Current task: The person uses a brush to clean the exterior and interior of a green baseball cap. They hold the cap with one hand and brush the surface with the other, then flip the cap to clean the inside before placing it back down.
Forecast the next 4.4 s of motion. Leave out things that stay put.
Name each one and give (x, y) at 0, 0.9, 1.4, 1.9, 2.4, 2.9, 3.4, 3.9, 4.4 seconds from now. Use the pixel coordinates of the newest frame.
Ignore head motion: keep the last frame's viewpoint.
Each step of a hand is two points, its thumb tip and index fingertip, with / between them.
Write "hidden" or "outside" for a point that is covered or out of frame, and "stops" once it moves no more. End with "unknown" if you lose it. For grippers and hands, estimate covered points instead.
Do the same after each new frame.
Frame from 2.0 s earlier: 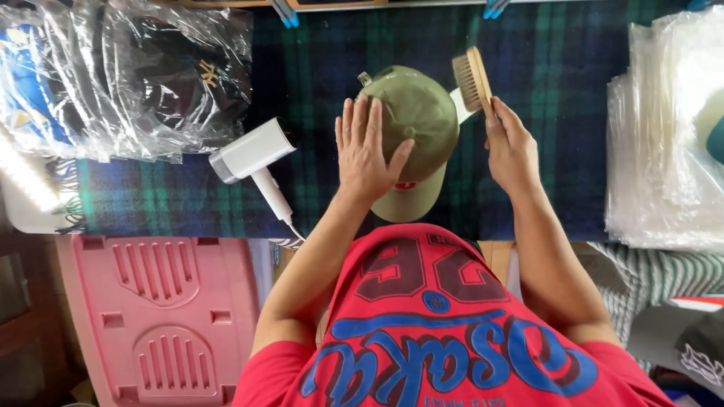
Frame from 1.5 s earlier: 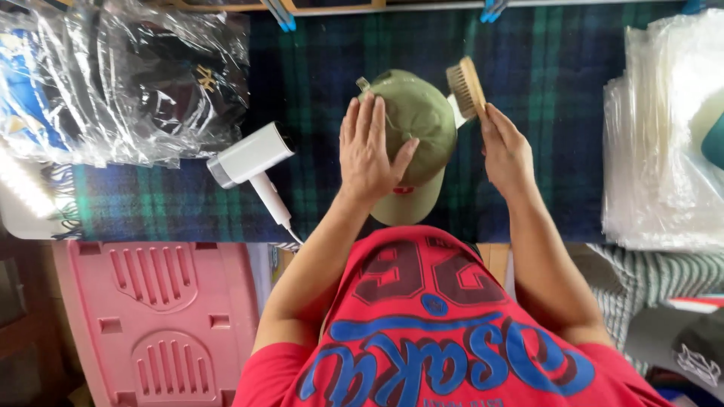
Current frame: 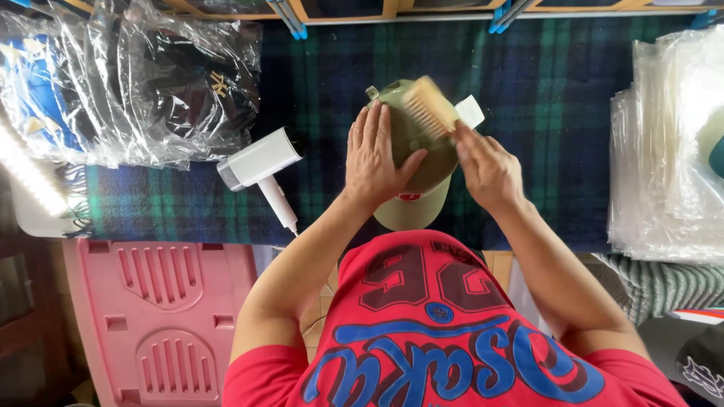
wooden brush: (437, 113) (431, 146) (477, 155) (476, 132) (484, 140) (486, 136) (471, 169) (469, 151) (475, 132)
left hand: (427, 155)/(385, 108) (399, 103)/(395, 86) stops
right hand: (463, 150)/(461, 128) (463, 182)/(469, 158) (479, 190)/(474, 184) (478, 166)/(486, 143) (485, 182)/(491, 158) (492, 163)/(493, 149) (480, 190)/(483, 173) (481, 164)/(481, 155) (486, 159)/(489, 143)

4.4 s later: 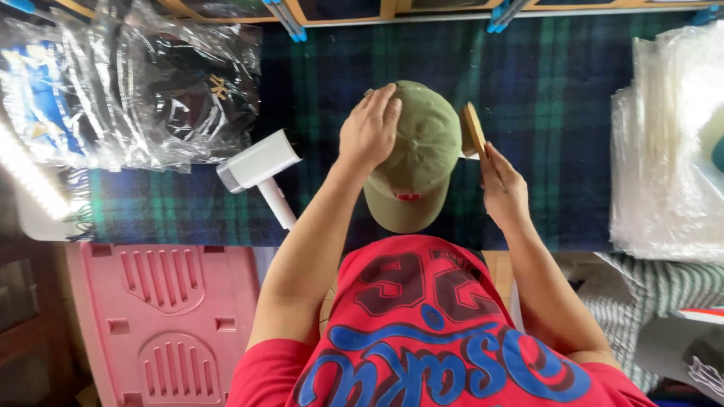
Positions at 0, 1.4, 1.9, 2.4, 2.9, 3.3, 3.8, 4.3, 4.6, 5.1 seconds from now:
green baseball cap: (412, 154) (413, 150) (406, 153) (405, 152) (404, 152) (403, 164) stops
wooden brush: (475, 136) (415, 103) (426, 81) (435, 83) (368, 95) (378, 120) (365, 143) (346, 174) (390, 145) (368, 178)
left hand: (400, 106)/(396, 88) (383, 127)/(381, 98) (395, 101)/(389, 105) (418, 90)/(404, 96) (357, 126)/(356, 124) (371, 150)/(360, 129) (368, 173)/(359, 152) (349, 189)/(337, 175) (382, 176)/(366, 149) (372, 202)/(358, 179)
right hand: (487, 162)/(489, 147) (392, 168)/(393, 159) (392, 171)/(392, 159) (392, 170)/(392, 158) (393, 172)/(393, 158) (423, 132)/(429, 112) (422, 133)/(426, 99) (422, 133)/(428, 101) (431, 132)/(431, 102) (429, 132)/(432, 103)

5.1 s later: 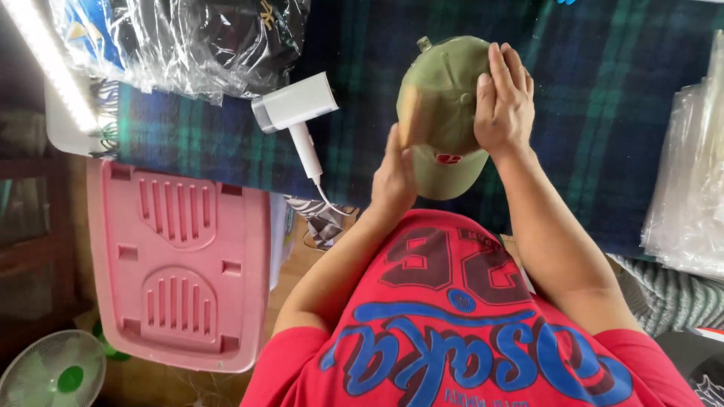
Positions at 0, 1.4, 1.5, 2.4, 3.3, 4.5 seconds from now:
green baseball cap: (448, 116) (452, 115) (452, 114) (449, 114) (469, 75) (459, 146)
wooden brush: (411, 122) (464, 181) (449, 175) (564, 139) (573, 135) (573, 135)
left hand: (407, 153)/(395, 128) (396, 156)/(403, 160) (395, 156)/(400, 160) (392, 150)/(396, 152) (416, 48)/(415, 40) (432, 158)/(436, 159)
right hand: (485, 80)/(493, 49) (485, 194)/(500, 195) (467, 189)/(486, 184) (547, 167)/(567, 159) (544, 41)/(522, 38) (507, 106)/(530, 97)

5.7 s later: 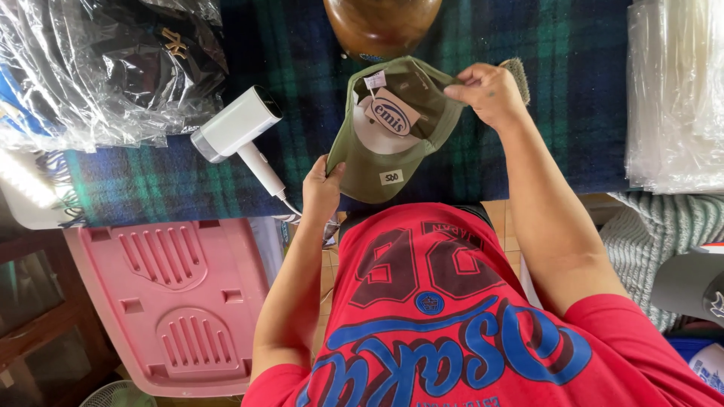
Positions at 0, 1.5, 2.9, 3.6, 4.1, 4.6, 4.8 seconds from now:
green baseball cap: (394, 127) (423, 125) (412, 133) (386, 146) (399, 137) (402, 133) (410, 127)
wooden brush: (517, 81) (406, 176) (474, 131) (474, 131) (474, 131) (474, 131) (467, 140)
white cardboard cap insert: (382, 136) (415, 129) (395, 137) (416, 161) (483, 34) (435, 39) (435, 39)
left hand: (342, 165)/(342, 162) (371, 159)/(380, 152) (365, 164)/(366, 160) (339, 171)/(341, 169) (344, 165)/(340, 178) (348, 167)/(350, 169) (361, 165)/(358, 155)
right hand: (458, 86)/(462, 85) (429, 196)/(430, 183) (391, 106)/(390, 91) (441, 134)/(442, 129) outside (506, 62)/(515, 74) (490, 158)/(501, 151)

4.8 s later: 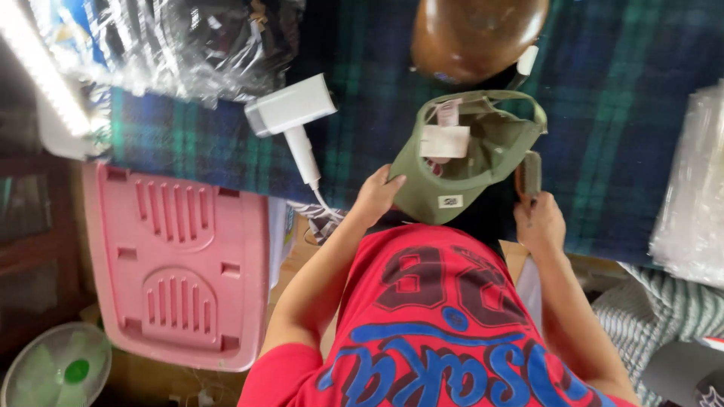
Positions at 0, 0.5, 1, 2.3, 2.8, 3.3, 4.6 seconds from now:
green baseball cap: (462, 153) (470, 157) (467, 155) (467, 148) (456, 157) (454, 160) (442, 149)
wooden brush: (528, 181) (453, 189) (455, 191) (443, 203) (493, 182) (446, 179) (510, 173)
left hand: (404, 176)/(402, 165) (423, 194)/(420, 166) (413, 175)/(412, 168) (422, 191)/(421, 169) (403, 186)/(403, 164) (396, 174)/(394, 158) (385, 154)/(383, 135)
right hand: (527, 202)/(539, 198) (474, 207)/(487, 201) (477, 210)/(481, 185) (462, 211)/(466, 191) (484, 199)/(487, 185) (454, 198)/(454, 182) (502, 194)/(511, 178)

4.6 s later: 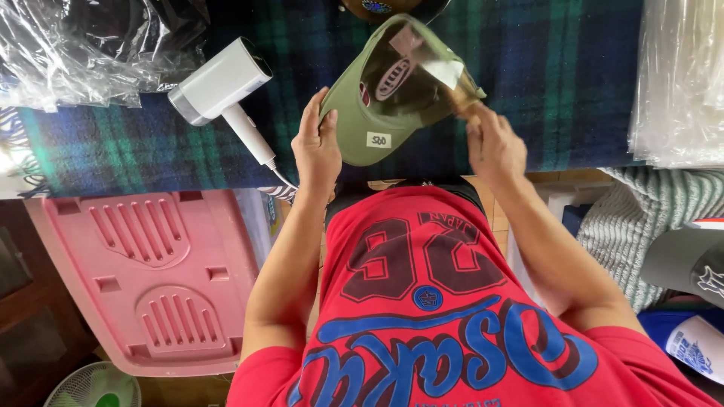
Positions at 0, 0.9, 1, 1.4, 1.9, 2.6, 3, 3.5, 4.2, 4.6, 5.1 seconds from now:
green baseball cap: (391, 93) (404, 95) (393, 99) (405, 94) (388, 95) (417, 82) (417, 82) (424, 104) (418, 117) (435, 115) (419, 110)
wooden brush: (462, 96) (409, 121) (449, 100) (460, 102) (451, 94) (491, 96) (396, 153) (381, 106) (420, 78) (388, 145) (393, 159)
left hand: (331, 114)/(323, 93) (341, 135)/(332, 107) (328, 134)/(315, 109) (336, 132)/(323, 108) (328, 130)/(316, 105) (367, 135)/(359, 124) (378, 137)/(372, 125) (372, 156)/(371, 145) (369, 158)/(365, 147) (375, 156)/(371, 148) (354, 147)/(349, 144)
right hand: (469, 128)/(475, 107) (432, 145)/(436, 138) (459, 129)/(464, 123) (460, 137)/(471, 136) (461, 128)/(469, 129) (506, 131)/(513, 131) (428, 154)/(430, 140) (408, 124)/(409, 107) (432, 115)/(431, 103) (421, 137)/(421, 124) (436, 158)/(437, 144)

